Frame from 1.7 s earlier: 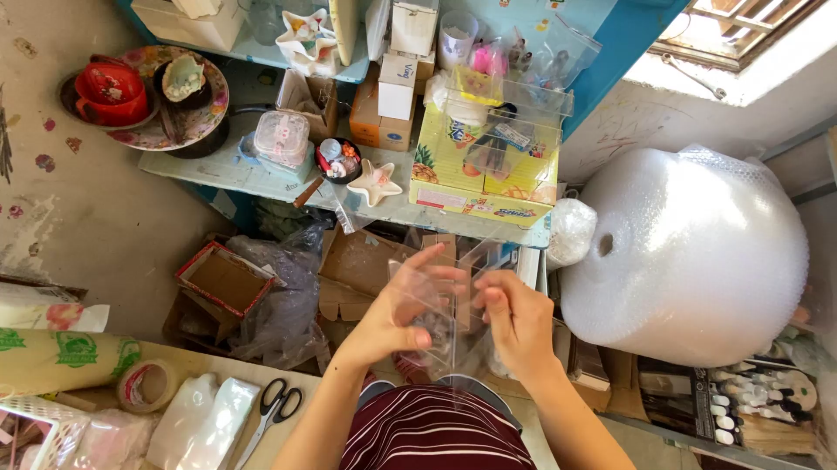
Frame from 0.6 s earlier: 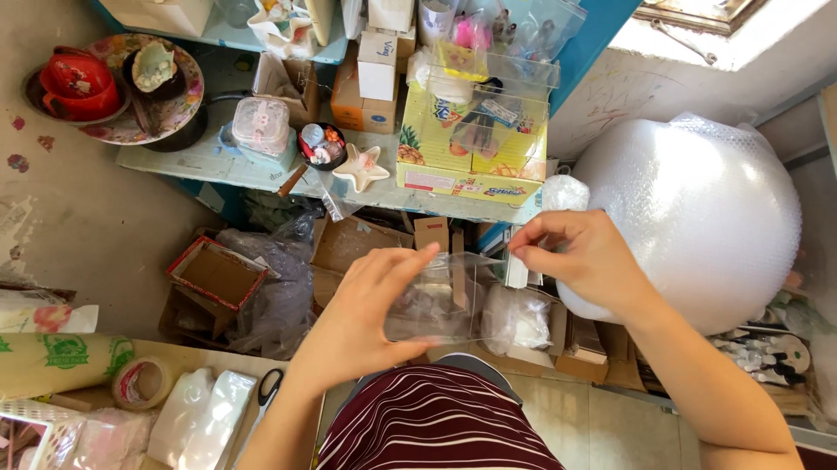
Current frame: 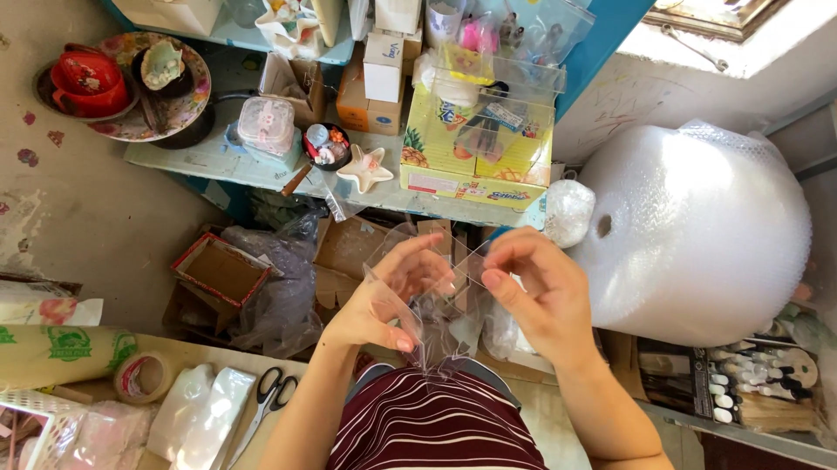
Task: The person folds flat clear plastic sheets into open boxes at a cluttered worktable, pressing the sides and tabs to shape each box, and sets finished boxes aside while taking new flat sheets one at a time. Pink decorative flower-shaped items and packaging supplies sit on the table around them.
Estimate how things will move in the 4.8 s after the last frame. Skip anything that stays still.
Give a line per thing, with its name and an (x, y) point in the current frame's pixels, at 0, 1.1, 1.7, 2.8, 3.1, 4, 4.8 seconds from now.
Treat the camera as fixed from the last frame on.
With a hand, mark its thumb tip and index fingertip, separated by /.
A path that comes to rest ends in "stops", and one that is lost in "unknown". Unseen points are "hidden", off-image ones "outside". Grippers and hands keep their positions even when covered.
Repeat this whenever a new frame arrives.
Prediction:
clear plastic folding box: (432, 307) (427, 314) (422, 265) (429, 303) (430, 304) (422, 305) (409, 317)
left hand: (408, 350)/(437, 238) (411, 362)/(429, 249) (407, 305)/(379, 223) (423, 322)/(413, 290) (422, 326)/(413, 301) (418, 325)/(404, 295) (398, 309)/(394, 281)
right hand: (489, 279)/(495, 266) (493, 282)/(499, 272) (511, 225)/(518, 222) (464, 322)/(454, 233) (460, 326)/(445, 237) (435, 287)/(432, 266) (448, 320)/(429, 284)

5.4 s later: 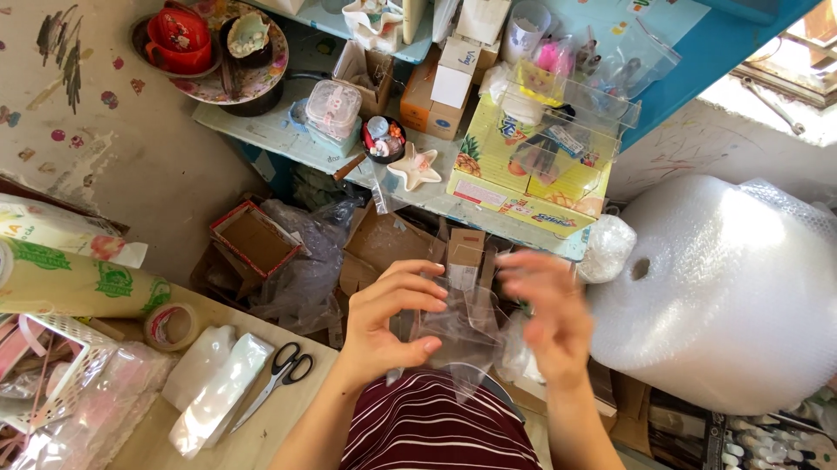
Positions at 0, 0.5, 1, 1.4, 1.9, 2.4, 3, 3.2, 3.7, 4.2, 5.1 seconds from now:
clear plastic folding box: (451, 333) (464, 334) (458, 337) (457, 325) (453, 334) (456, 336) (444, 298) (447, 303) (446, 305) (446, 320) (456, 332)
left hand: (443, 341)/(440, 308) (464, 368)/(455, 326) (449, 367)/(443, 323) (440, 361)/(396, 274) (456, 391)/(461, 342) (462, 396)/(472, 350) (457, 342)/(444, 268) (454, 353)/(442, 251) (447, 352)/(438, 269) (444, 366)/(450, 307) (454, 389)/(477, 361)
right hand: (515, 331)/(506, 291) (501, 264)/(513, 255) (556, 225)/(558, 223) (477, 374)/(469, 288) (486, 291)/(458, 279) (462, 293)/(446, 278) (456, 332)/(466, 312) (457, 318)/(463, 293) (471, 326)/(477, 297) (481, 339)/(482, 281) (493, 374)/(501, 340)

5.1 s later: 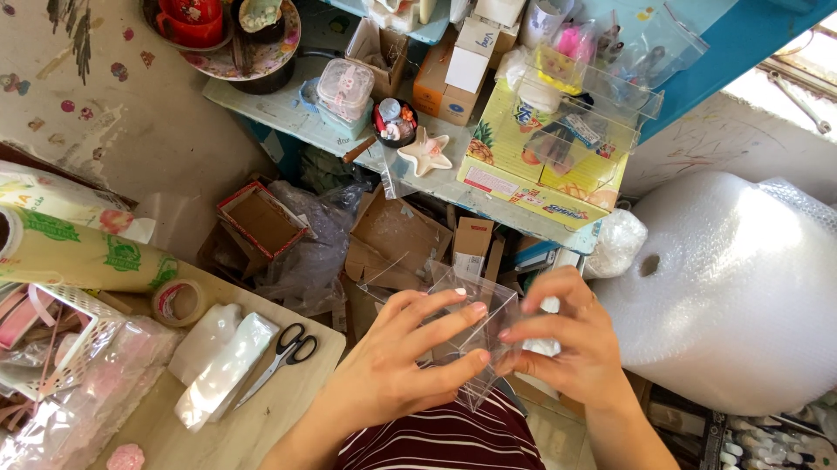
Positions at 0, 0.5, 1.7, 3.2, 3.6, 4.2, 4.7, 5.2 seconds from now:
clear plastic folding box: (464, 326) (471, 327) (417, 291) (253, 460) outside outside stops
flat clear plastic box sheet: (226, 369) (226, 369) (226, 369) (226, 369) (226, 369) (220, 358) (120, 408) outside
left hand: (460, 384)/(485, 357) (462, 378)/(486, 356) (423, 323)/(444, 304) (204, 443)/(252, 406) outside outside outside outside/(219, 468)
right hand: (500, 371)/(510, 337) (502, 361)/(509, 336) (450, 292)/(468, 296) (277, 469)/(209, 459) outside/(201, 428) (270, 350)/(250, 338) (205, 374)/(190, 369) (314, 388)/(303, 374)

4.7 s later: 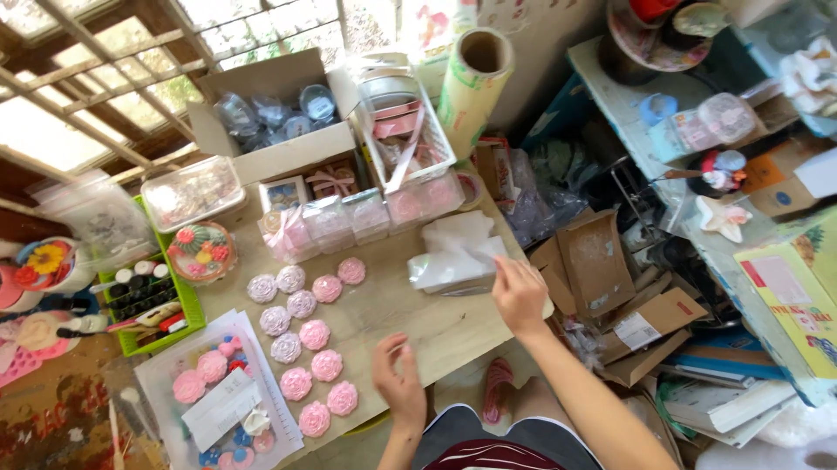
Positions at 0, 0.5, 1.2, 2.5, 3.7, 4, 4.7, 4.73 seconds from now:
clear plastic folding box: (358, 321) (358, 321) (358, 321) (358, 321) (351, 366) (366, 323) (368, 276) (366, 269)
flat clear plastic box sheet: (468, 248) (618, 350) (806, 419) (645, 340) (614, 342) (604, 351) (579, 346) (577, 350)
left hand: (406, 348)/(403, 336) (563, 365)/(590, 353) (730, 355)/(725, 361) (585, 319)/(591, 315) (322, 365)/(320, 362) (348, 331)/(340, 318) (373, 296)/(367, 271) (373, 297)/(363, 273)
right hand: (499, 269)/(493, 257) (650, 354)/(629, 335) (788, 383)/(825, 366) (639, 295)/(634, 292) (624, 321)/(619, 314) (615, 334)/(613, 327) (597, 323)/(591, 319) (598, 322)/(593, 316)

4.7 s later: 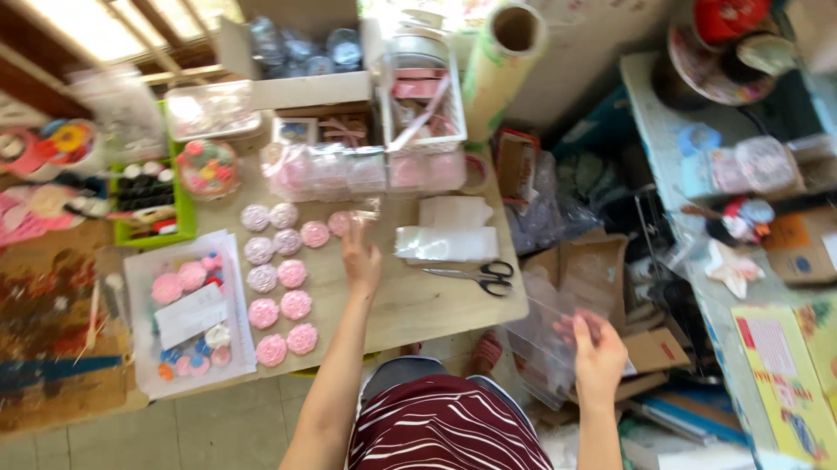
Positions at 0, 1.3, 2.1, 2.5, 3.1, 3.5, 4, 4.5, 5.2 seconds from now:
clear plastic folding box: (369, 213) (391, 236) stops
flat clear plastic box sheet: (549, 337) (615, 376) (629, 398) (630, 399) (628, 390) (629, 388) (641, 399) (614, 390) (595, 318)
left hand: (371, 245)/(366, 219) (597, 357)/(645, 310) (627, 372)/(667, 338) (625, 375)/(668, 338) (624, 372)/(670, 334) (626, 372)/(668, 336) (617, 371)/(667, 335) (604, 341)/(628, 294) (586, 258)/(594, 251)
right hand: (579, 319)/(576, 314) (671, 333)/(677, 311) (694, 339)/(678, 328) (692, 339)/(676, 328) (695, 341)/(686, 331) (688, 340)/(681, 331) (701, 342)/(705, 332) (668, 360)/(673, 362) (663, 325)/(675, 322)

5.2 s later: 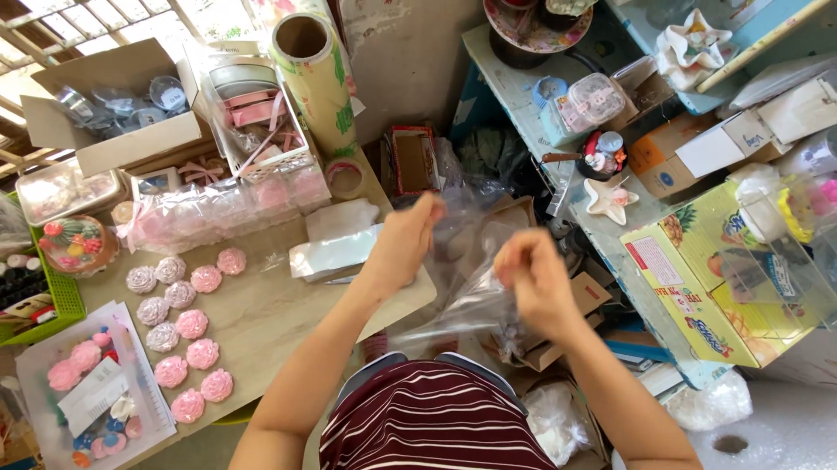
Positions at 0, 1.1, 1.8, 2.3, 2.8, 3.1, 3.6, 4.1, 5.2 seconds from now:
flat clear plastic box sheet: (451, 274) (458, 242) (461, 260) (448, 278) (417, 241) (444, 239) (498, 280) (502, 300) (497, 256)
thin clear protective film: (487, 287) (477, 258) (494, 261) (492, 271) (510, 264) (522, 254) (502, 284) (523, 319) hidden
left hand: (430, 221)/(436, 213) (459, 214)/(455, 204) (430, 234)/(451, 218) (431, 252)/(433, 248) (390, 214)/(394, 201) (412, 228)/(421, 224) (466, 266)/(476, 268) (479, 284)/(485, 288) (462, 245)/(469, 245)
right hand: (509, 261)/(514, 255) (504, 265)/(473, 249) (504, 250)/(530, 260) (514, 257)/(500, 245) (523, 247)/(544, 258) (530, 255)/(534, 238) (519, 308)/(516, 266) (515, 306)/(513, 300) (548, 315)/(554, 322)

